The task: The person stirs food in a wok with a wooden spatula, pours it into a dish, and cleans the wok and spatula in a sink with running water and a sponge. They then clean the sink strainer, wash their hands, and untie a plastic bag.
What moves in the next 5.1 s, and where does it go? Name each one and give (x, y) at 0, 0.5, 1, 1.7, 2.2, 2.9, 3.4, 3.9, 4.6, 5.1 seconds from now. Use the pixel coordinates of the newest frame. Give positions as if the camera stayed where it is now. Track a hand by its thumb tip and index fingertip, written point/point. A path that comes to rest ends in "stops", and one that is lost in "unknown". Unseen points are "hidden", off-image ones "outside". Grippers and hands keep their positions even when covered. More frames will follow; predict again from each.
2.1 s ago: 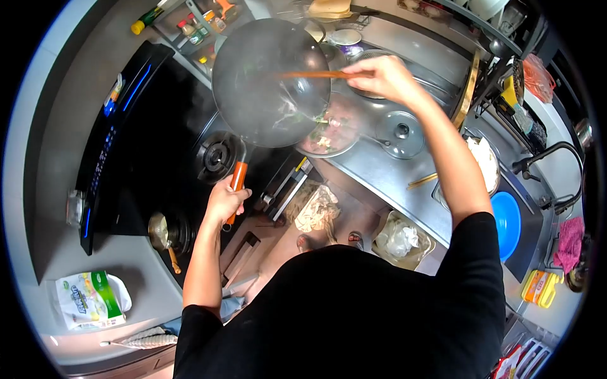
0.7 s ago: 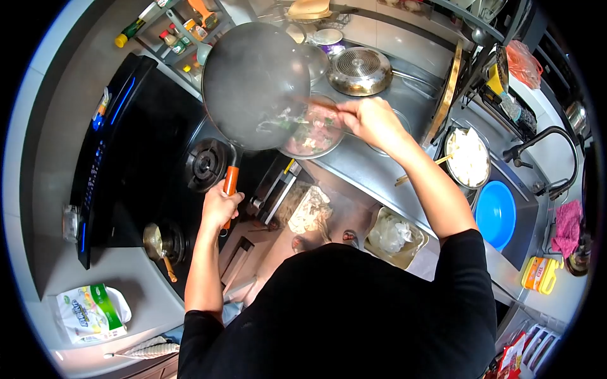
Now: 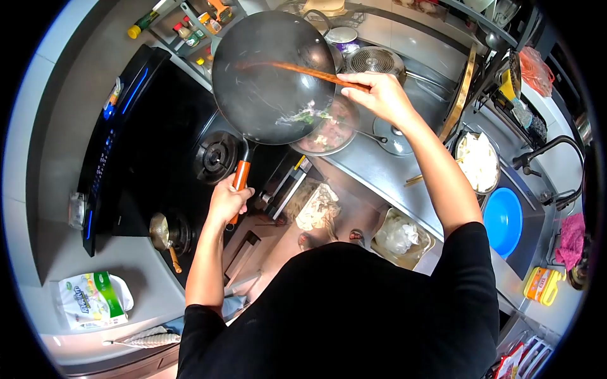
black wok with orange handle: (273, 78) (278, 80) (290, 84) (277, 81) (279, 80) (293, 78) (274, 73) (236, 111) (266, 159) (335, 195)
wooden spatula: (302, 70) (310, 86) (361, 104) (339, 120) (348, 118) (364, 101) (371, 132) (294, 161) (318, 223) (318, 223)
left hand: (252, 191)/(249, 177) (250, 192)/(247, 181) (251, 188)/(244, 181) (255, 193)/(249, 191) (254, 194)/(246, 193) (258, 188)/(251, 184) (254, 189)/(245, 186) (262, 222)/(254, 224) (269, 272)/(268, 271) (352, 319)/(348, 324)
right hand: (348, 96)/(344, 80) (363, 101)/(354, 85) (394, 110)/(386, 98) (374, 135)/(369, 123) (385, 131)/(379, 118) (399, 116)/(392, 103) (399, 160)/(397, 149) (330, 167)/(314, 172) (507, 242)/(507, 242) (501, 243)/(498, 243)

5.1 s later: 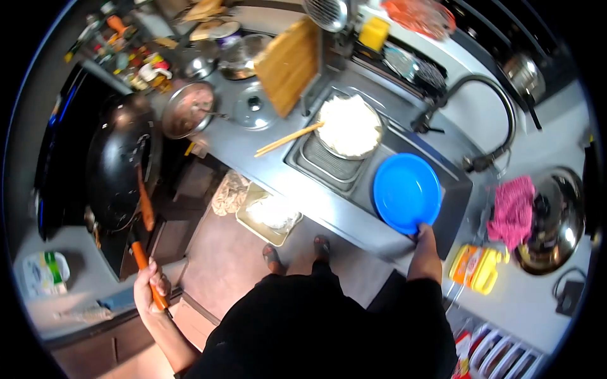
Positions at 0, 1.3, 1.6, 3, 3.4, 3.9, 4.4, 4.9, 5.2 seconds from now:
black wok with orange handle: (123, 163) (134, 181) (136, 177) (245, 186) (387, 200) (422, 189) (418, 187) (416, 187) (415, 196)
wooden spatula: (143, 191) (143, 191) (143, 191) (143, 191) (143, 191) (143, 191) (143, 191) (399, 213) (441, 226)
left hand: (150, 261)/(149, 266) (149, 284)/(146, 282) (151, 289)/(152, 283) (192, 311)/(186, 301) (288, 282)/(287, 270) (357, 227)/(354, 221) (349, 209)/(347, 205) (351, 206)/(350, 199) (353, 206)/(350, 199)

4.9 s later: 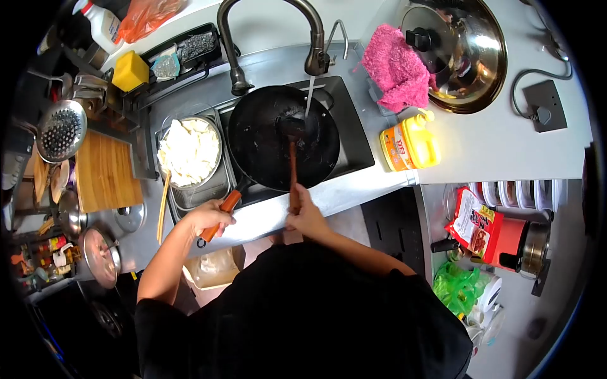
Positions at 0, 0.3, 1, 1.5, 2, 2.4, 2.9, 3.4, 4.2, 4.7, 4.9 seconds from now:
wooden spatula: (293, 169) (328, 154) (320, 131) (316, 120) (278, 177) (291, 169) (296, 158) (285, 153) (246, 154) (242, 155) (238, 154)
blue and gray scrubbing sponge: (166, 66) (166, 66) (166, 66) (166, 66) (166, 66) (160, 65) (299, 128) (301, 131) (307, 132) (295, 128) (302, 172)
left hand: (234, 222)/(229, 217) (237, 218)/(231, 216) (241, 195)/(225, 190) (240, 200)/(226, 193) (293, 186)/(293, 189) (289, 205)/(284, 195) (315, 171)/(302, 163) (284, 174)/(281, 167) (236, 198)/(233, 181) stops
right hand: (287, 215)/(298, 188) (345, 178)/(349, 166) (345, 143)/(340, 139) (344, 124)/(342, 121) (240, 137)/(249, 136) (161, 65)/(169, 49) (304, 120)/(297, 112) (299, 140)/(298, 134) (309, 147)/(307, 145) (295, 136)/(295, 135) (300, 172)/(299, 173)

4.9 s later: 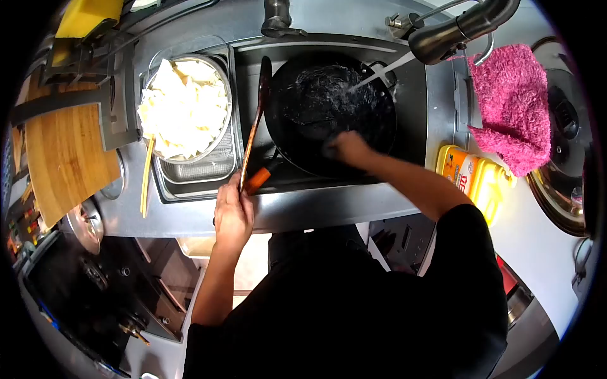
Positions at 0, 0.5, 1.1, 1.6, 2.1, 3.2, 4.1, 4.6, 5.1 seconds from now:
wooden spatula: (254, 131) (253, 128) (259, 131) (264, 138) (262, 145) (264, 130) (256, 128) (275, 145) (290, 153)
blue and gray scrubbing sponge: (332, 149) (364, 119) (362, 115) (379, 125) (315, 158) (299, 111) (348, 138) (368, 92) (315, 98)
left hand: (242, 193)/(238, 172) (243, 192)/(237, 172) (247, 191)/(242, 171) (252, 187)/(246, 174) (253, 188)/(248, 176) (252, 189)/(244, 180) (253, 191)/(240, 182) (265, 180)/(250, 187) (289, 166)/(270, 179)
right hand: (330, 151)/(329, 149) (349, 127)/(351, 127) (352, 114)/(353, 117) (379, 125)/(381, 121) (319, 162)/(319, 159) (309, 122)/(293, 109) (348, 151)/(346, 148) (358, 106)/(357, 98) (319, 107)/(312, 99)

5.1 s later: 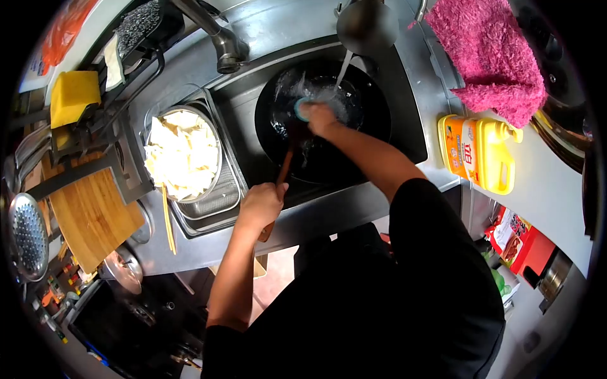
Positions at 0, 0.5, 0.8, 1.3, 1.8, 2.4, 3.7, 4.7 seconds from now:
black wok with orange handle: (322, 118) (323, 121) (323, 120) (323, 120) (323, 120) (321, 120) (321, 143) (324, 118)
wooden spatula: (284, 171) (283, 169) (283, 171) (291, 174) (293, 174) (264, 184) (271, 171) (250, 178)
blue and gray scrubbing sponge: (303, 109) (315, 103) (326, 121) (332, 85) (296, 143) (300, 154) hidden (349, 93)
left hand: (285, 182)/(274, 198) (285, 182)/(273, 198) (284, 194)/(278, 208) (281, 215)/(273, 206) (283, 210)/(277, 199) (258, 237)/(249, 221) (277, 236)/(260, 232) (265, 234)/(266, 221)
right hand: (309, 117)/(300, 112) (319, 106)/(314, 99) (327, 112)/(324, 111) (335, 91)/(334, 87) (309, 153)/(295, 142) (313, 163)/(309, 162) (325, 168)/(325, 164) (361, 102)/(356, 96)

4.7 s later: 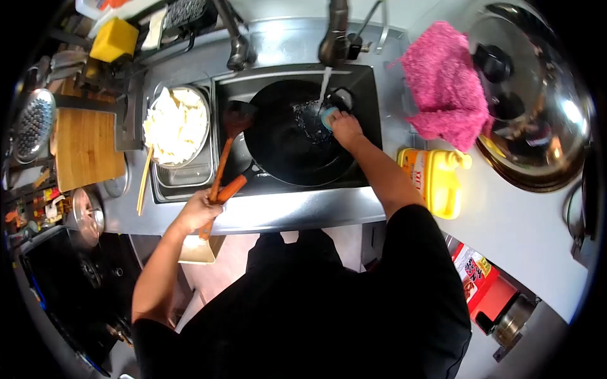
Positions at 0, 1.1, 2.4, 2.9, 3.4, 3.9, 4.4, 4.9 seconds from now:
blue and gray scrubbing sponge: (329, 117) (287, 178) (318, 125) (310, 105) (307, 98) (286, 179) (307, 120) (288, 138)
left hand: (222, 209)/(226, 200) (232, 198)/(227, 189) (229, 195)/(227, 191) stops
right hand: (337, 127)/(335, 122) (292, 178)/(292, 177) (319, 137)/(318, 129) (313, 116)/(309, 103) (305, 112)/(306, 102) (288, 181)/(291, 183) (306, 120)/(307, 116) (290, 137)/(284, 129)

